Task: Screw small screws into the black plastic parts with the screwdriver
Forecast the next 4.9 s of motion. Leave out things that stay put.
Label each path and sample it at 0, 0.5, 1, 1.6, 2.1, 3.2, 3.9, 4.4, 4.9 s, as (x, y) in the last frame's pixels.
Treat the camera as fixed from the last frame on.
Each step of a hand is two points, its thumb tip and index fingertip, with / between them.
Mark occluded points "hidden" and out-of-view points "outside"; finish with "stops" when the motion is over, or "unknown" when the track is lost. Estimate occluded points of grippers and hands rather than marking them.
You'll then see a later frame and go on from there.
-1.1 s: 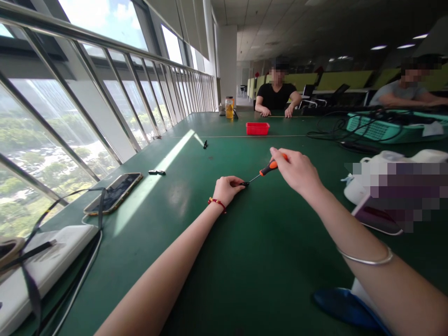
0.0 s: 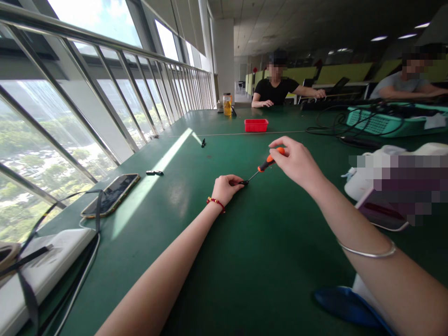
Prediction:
right hand: (271, 151)/(269, 151) (273, 152)/(270, 147) (268, 151)/(269, 157) (268, 156)/(270, 148) (268, 150)/(270, 160) (265, 154)/(268, 156) (265, 155)/(267, 156) (266, 156)/(267, 164) (262, 158)/(263, 166)

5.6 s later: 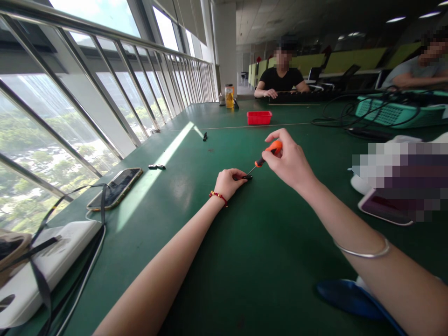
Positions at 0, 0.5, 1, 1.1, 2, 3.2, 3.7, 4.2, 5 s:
right hand: (263, 152)/(265, 143) (263, 147)/(267, 145) (263, 155)/(262, 156) (260, 152)/(263, 158) (259, 150)/(265, 144) (257, 152)/(264, 143) (257, 152)/(264, 141) (256, 151)/(262, 148) (254, 155)/(266, 139)

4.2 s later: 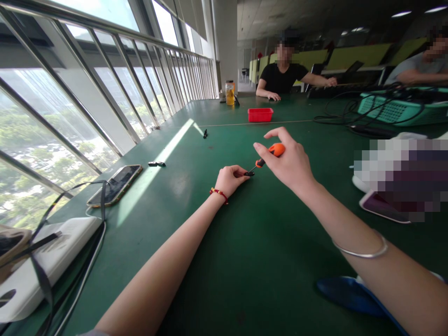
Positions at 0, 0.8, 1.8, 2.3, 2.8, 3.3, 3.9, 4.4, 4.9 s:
right hand: (257, 147)/(263, 145) (255, 151)/(267, 135) (257, 150)/(266, 137) (260, 146)/(266, 143) (257, 150)/(262, 148) (254, 154)/(258, 152) (255, 159)/(255, 148) (256, 157)/(257, 146) (255, 157)/(258, 143)

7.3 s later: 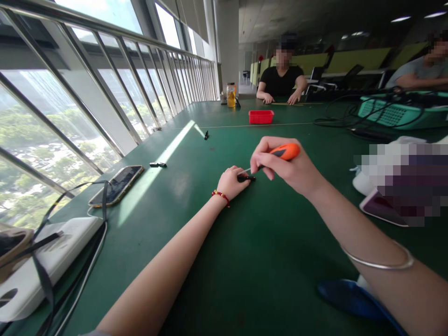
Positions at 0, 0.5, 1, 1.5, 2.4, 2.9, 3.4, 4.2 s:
orange and black screwdriver: (273, 157) (270, 175) (267, 176) (267, 176) hidden (276, 200) (261, 165) (270, 177)
small black plastic part: (247, 177) (251, 175) (254, 178) stops
right hand: (253, 159)/(260, 171) (261, 180)/(259, 175) (261, 181)/(259, 179) (260, 181)/(258, 180) unknown

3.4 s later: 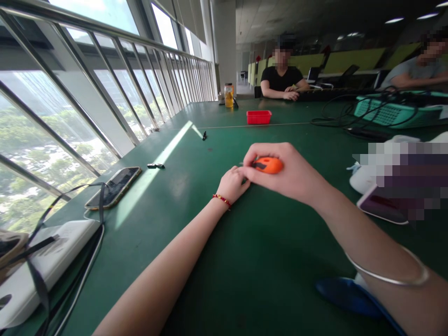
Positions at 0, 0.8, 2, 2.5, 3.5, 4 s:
orange and black screwdriver: (259, 165) (268, 177) (267, 177) (268, 177) (268, 177) (272, 174)
small black plastic part: (253, 180) (254, 181) (255, 179) (251, 179) (250, 179) (242, 178)
right hand: (244, 178)/(250, 180) (259, 181)/(258, 181) (258, 181)/(258, 180) (257, 180)/(257, 180) (258, 180)/(257, 178) (264, 175)/(262, 176)

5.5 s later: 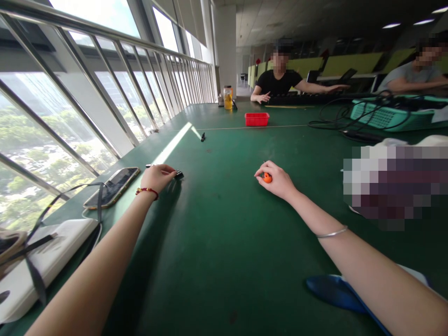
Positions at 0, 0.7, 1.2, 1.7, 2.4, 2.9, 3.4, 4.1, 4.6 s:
orange and black screwdriver: (266, 175) (266, 176) (269, 172) (273, 159) (272, 167) (270, 168) (269, 167) (273, 154) (271, 155)
small black plastic part: (178, 175) (179, 175) (178, 175) (246, 172) (242, 170) (242, 171) (242, 170) (248, 174) (247, 175)
left hand: (178, 173)/(175, 175) (179, 175)/(176, 176) (179, 177)/(177, 176) (246, 176)/(246, 173) (241, 172)/(242, 172) (241, 172)/(243, 172) (242, 172)/(243, 173) (247, 177)/(249, 176) (247, 178)/(249, 177)
right hand: (259, 179)/(257, 179) (259, 179)/(257, 179) (264, 176)/(260, 169) (268, 162)/(271, 161) (267, 162)/(271, 167) (266, 163)/(270, 167) (267, 162)/(269, 168) (276, 137)/(279, 152) (274, 138)/(277, 148)

